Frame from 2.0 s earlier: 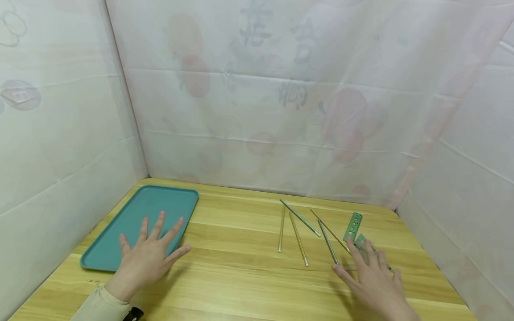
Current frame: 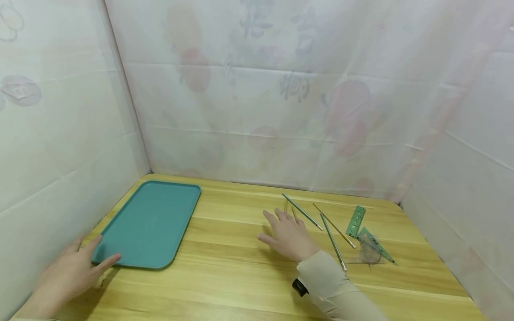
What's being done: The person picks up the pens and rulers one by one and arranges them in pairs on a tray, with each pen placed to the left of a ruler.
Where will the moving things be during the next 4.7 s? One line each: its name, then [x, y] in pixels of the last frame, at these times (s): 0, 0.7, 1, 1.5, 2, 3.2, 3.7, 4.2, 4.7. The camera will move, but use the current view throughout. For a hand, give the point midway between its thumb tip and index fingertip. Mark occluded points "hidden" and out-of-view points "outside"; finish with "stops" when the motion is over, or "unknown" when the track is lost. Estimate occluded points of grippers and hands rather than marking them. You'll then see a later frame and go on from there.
teal plastic tray: [150, 222] [150, 222] [150, 222] [150, 221] [150, 222] [151, 222] [161, 223] [175, 227] [188, 229]
left hand: [115, 248] [107, 257] [106, 258] [106, 266] [106, 266] [107, 264] [116, 259] [131, 245] [145, 241]
right hand: [268, 224] [232, 218] [219, 217] [204, 218] [197, 223] [192, 221] [201, 228] [216, 239] [228, 248]

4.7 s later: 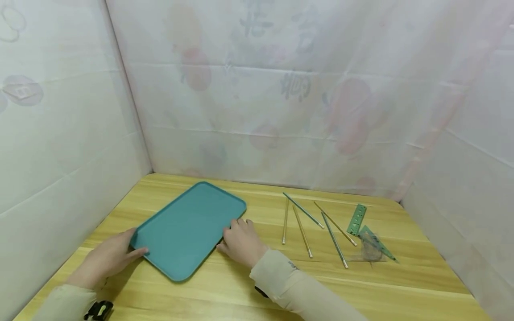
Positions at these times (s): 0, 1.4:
teal plastic tray: [190, 228] [200, 232]
left hand: [147, 240] [157, 254]
right hand: [230, 246] [260, 206]

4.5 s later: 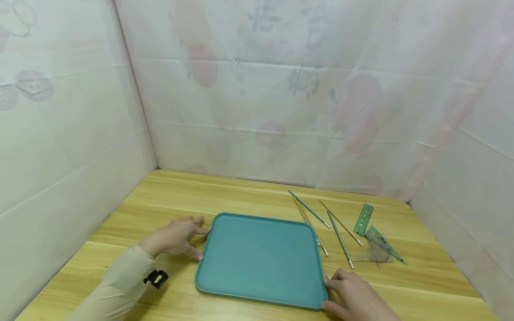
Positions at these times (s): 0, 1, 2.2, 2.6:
left hand: [213, 246] [217, 259] unknown
right hand: [330, 296] [337, 299] [337, 296] [343, 285]

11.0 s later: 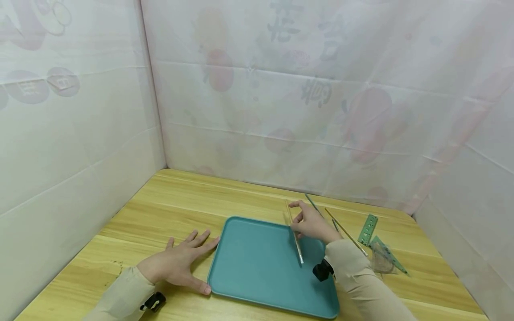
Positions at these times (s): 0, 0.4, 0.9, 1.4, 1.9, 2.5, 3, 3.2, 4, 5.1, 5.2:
yellow pencil: [294, 232] [286, 236] [275, 241] [265, 245] [255, 251] [246, 253] [239, 256] [235, 257] [225, 258] stops
right hand: [298, 216] [290, 219] [279, 223] [270, 229] [260, 233] [251, 234] [244, 239] [242, 239] [233, 241] [230, 244] [229, 244]

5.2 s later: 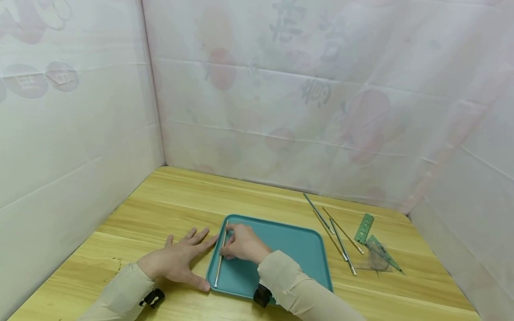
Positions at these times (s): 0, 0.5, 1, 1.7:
right hand: [229, 241] [230, 242] [243, 241] [267, 236]

